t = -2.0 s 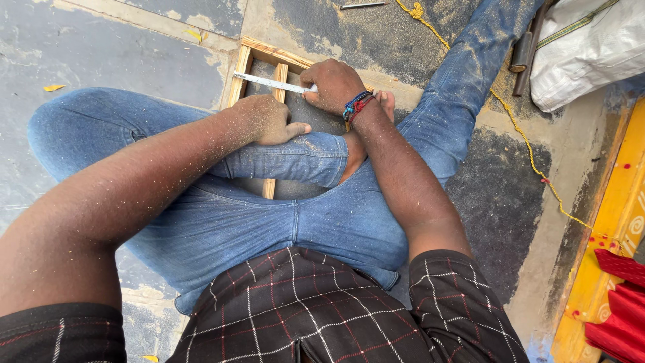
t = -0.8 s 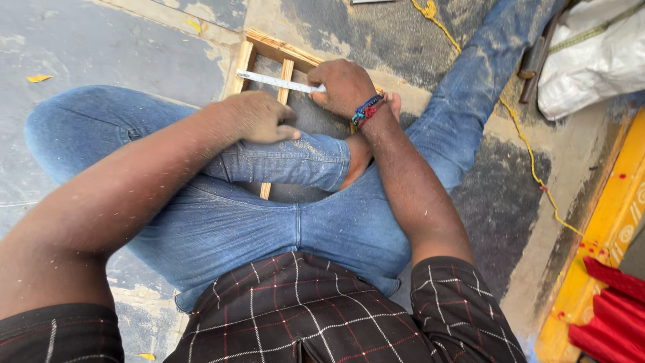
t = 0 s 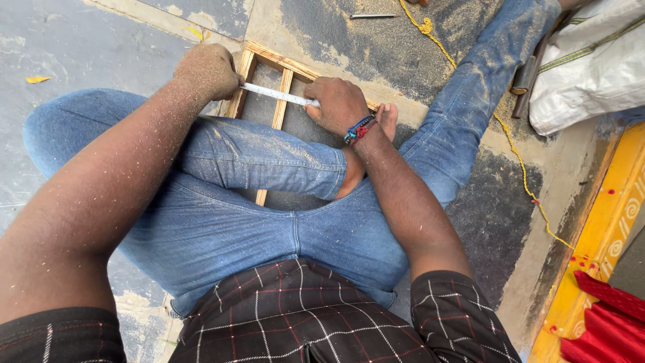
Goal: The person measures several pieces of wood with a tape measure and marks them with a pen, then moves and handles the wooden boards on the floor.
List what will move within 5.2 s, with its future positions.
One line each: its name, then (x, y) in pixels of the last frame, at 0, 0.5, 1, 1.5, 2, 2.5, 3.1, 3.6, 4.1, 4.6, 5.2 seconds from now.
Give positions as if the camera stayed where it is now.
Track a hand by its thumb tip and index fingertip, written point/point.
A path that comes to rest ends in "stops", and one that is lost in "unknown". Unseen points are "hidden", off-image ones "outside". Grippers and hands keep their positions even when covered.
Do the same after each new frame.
white and blue tape measure: (309, 103) (311, 112) (309, 118) (307, 116) (330, 90) (354, 68) (352, 65) (363, 69) stops
flat plywood board: (307, 74) (307, 74) (307, 74) (307, 74) (300, 73) (309, 85) (303, 78) (310, 84) (317, 84) (318, 84) (313, 75)
left hand: (242, 84)/(226, 79) (246, 90)/(228, 90) (252, 99)/(235, 90) (252, 96)/(235, 86) (254, 63)/(246, 64) (254, 53)/(255, 50) (250, 52)/(249, 49) (253, 62)/(250, 49) (257, 63)/(254, 50) (260, 64)/(257, 54) (255, 56)/(256, 51)
right hand: (308, 109)/(309, 98) (307, 113)/(308, 103) (299, 116)/(298, 100) (297, 113)/(300, 105) (304, 90)/(314, 69) (334, 67)/(344, 70) (328, 66)/(339, 54) (284, 125)/(269, 116) (282, 139)/(276, 114) (280, 124)/(275, 101) (311, 81)/(302, 62)

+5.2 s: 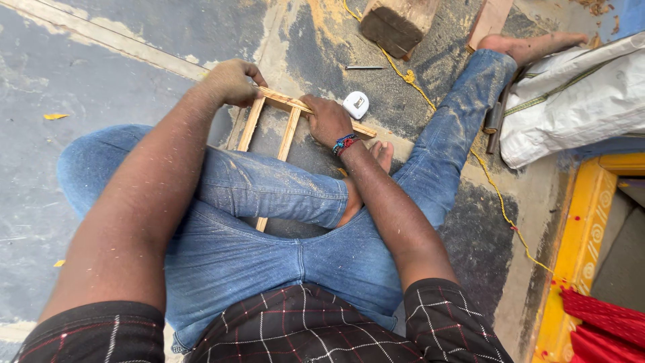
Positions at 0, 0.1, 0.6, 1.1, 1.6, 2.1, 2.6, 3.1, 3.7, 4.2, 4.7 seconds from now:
white and blue tape measure: (356, 104) (356, 104) (356, 104) (356, 104) (333, 94) (350, 105) (361, 91) (328, 88) (284, 94) (226, 89) (227, 94)
left hand: (260, 94)/(260, 90) (259, 92)/(261, 90) (257, 94)/(257, 92) (254, 95)/(256, 94) (251, 100)/(255, 91) (244, 97)/(257, 89) (240, 98)/(259, 89) (298, 86)/(304, 66) (302, 110)/(288, 86) (210, 94)/(216, 87) (206, 101)/(217, 87)
right hand: (309, 115)/(301, 100) (309, 116)/(302, 101) (306, 119)/(302, 103) (292, 110)/(298, 107) (323, 92)/(327, 87) (342, 106)/(349, 90) (352, 100)/(362, 81) (342, 95)/(336, 65) (297, 104)/(294, 83) (289, 103)/(290, 102) (289, 105)/(288, 105)

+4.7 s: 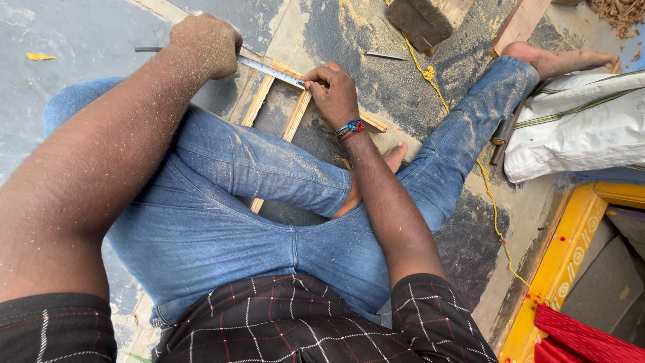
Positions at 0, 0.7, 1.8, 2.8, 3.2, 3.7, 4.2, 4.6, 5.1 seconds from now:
white and blue tape measure: (242, 61) (241, 57) (248, 61) (252, 62) (249, 60) (248, 60) (250, 62) (249, 48) (249, 55)
left hand: (219, 64)/(232, 51) (220, 58)/(230, 47) (229, 65)/(235, 52) (229, 65)/(234, 53) (229, 64)/(238, 51) (229, 64)/(238, 49) (229, 67)/(236, 53) (233, 49)/(243, 45) (232, 58)/(242, 51)
right hand: (308, 84)/(307, 83) (305, 81)/(306, 80) (305, 85)/(307, 82) (303, 84)/(306, 81) (304, 84)/(308, 82) (304, 84)/(306, 81) (304, 86)/(307, 83) (318, 86)/(318, 71) (317, 97)/(313, 82)

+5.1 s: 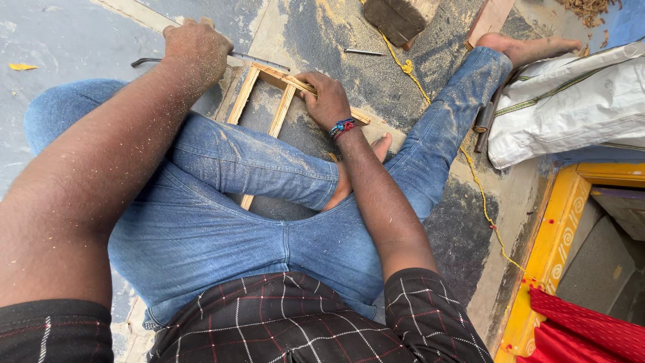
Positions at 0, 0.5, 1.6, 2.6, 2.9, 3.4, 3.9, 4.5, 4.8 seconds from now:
white and blue tape measure: (232, 53) (235, 57) (237, 56) (240, 54) (239, 59) (235, 60) (239, 57) (214, 87) (221, 89)
left hand: (216, 58)/(226, 52) (219, 61)/(230, 56) (218, 65)/(227, 58) (231, 63)/(231, 60) (231, 63)/(233, 59) (233, 68)/(222, 63) (239, 70)/(225, 60) (249, 81)/(245, 58) (252, 82)/(239, 69)
right hand: (302, 92)/(298, 78) (303, 91)/(299, 77) (311, 94)/(305, 81) (315, 99)/(310, 84) (314, 99)/(312, 82) (306, 96)/(304, 75) (307, 97)/(303, 81) stops

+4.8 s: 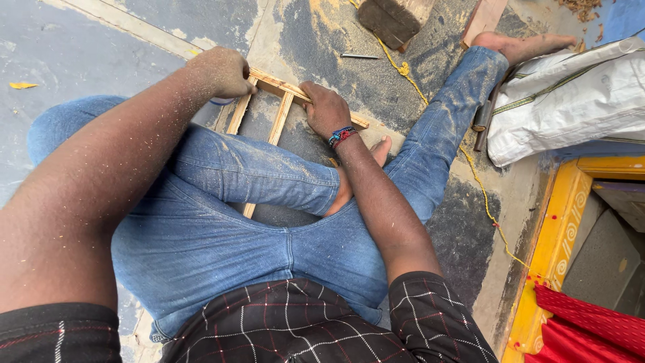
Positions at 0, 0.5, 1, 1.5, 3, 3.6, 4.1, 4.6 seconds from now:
flat plywood board: (306, 98) (308, 98) (307, 102) (301, 115) (316, 103) stops
left hand: (252, 92)/(238, 80) (253, 81)/(242, 72) (252, 78)/(242, 71) (249, 98)/(242, 85) (249, 88)/(257, 69) stops
right hand: (303, 104)/(301, 89) (306, 105)/(302, 91) (315, 109)/(308, 83) (297, 132)/(293, 93) (309, 107)/(307, 90) stops

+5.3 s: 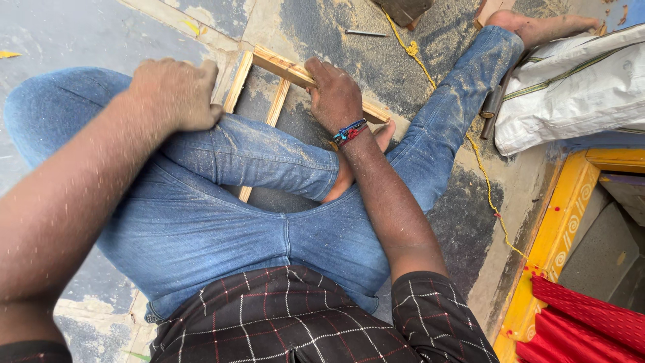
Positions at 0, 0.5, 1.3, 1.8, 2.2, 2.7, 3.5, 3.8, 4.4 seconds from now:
white and blue tape measure: hidden (335, 338) (307, 231) (259, 92) (248, 59) (233, 50) (234, 46) (235, 46) (231, 43)
flat plywood board: (319, 85) (320, 83) (316, 84) (349, 56) (358, 60) (353, 60) (343, 69) (339, 69) (338, 62)
left hand: (217, 112)/(198, 78) (310, 293)/(314, 242) (347, 247)/(334, 246) unknown
right hand: (308, 87)/(310, 69) (309, 85)/(308, 64) (309, 85)/(308, 67) (344, 58)/(347, 46) (350, 58)/(358, 42) (346, 60)/(352, 43) (335, 68)/(336, 51) (337, 64)/(335, 49) (331, 73)/(338, 43)

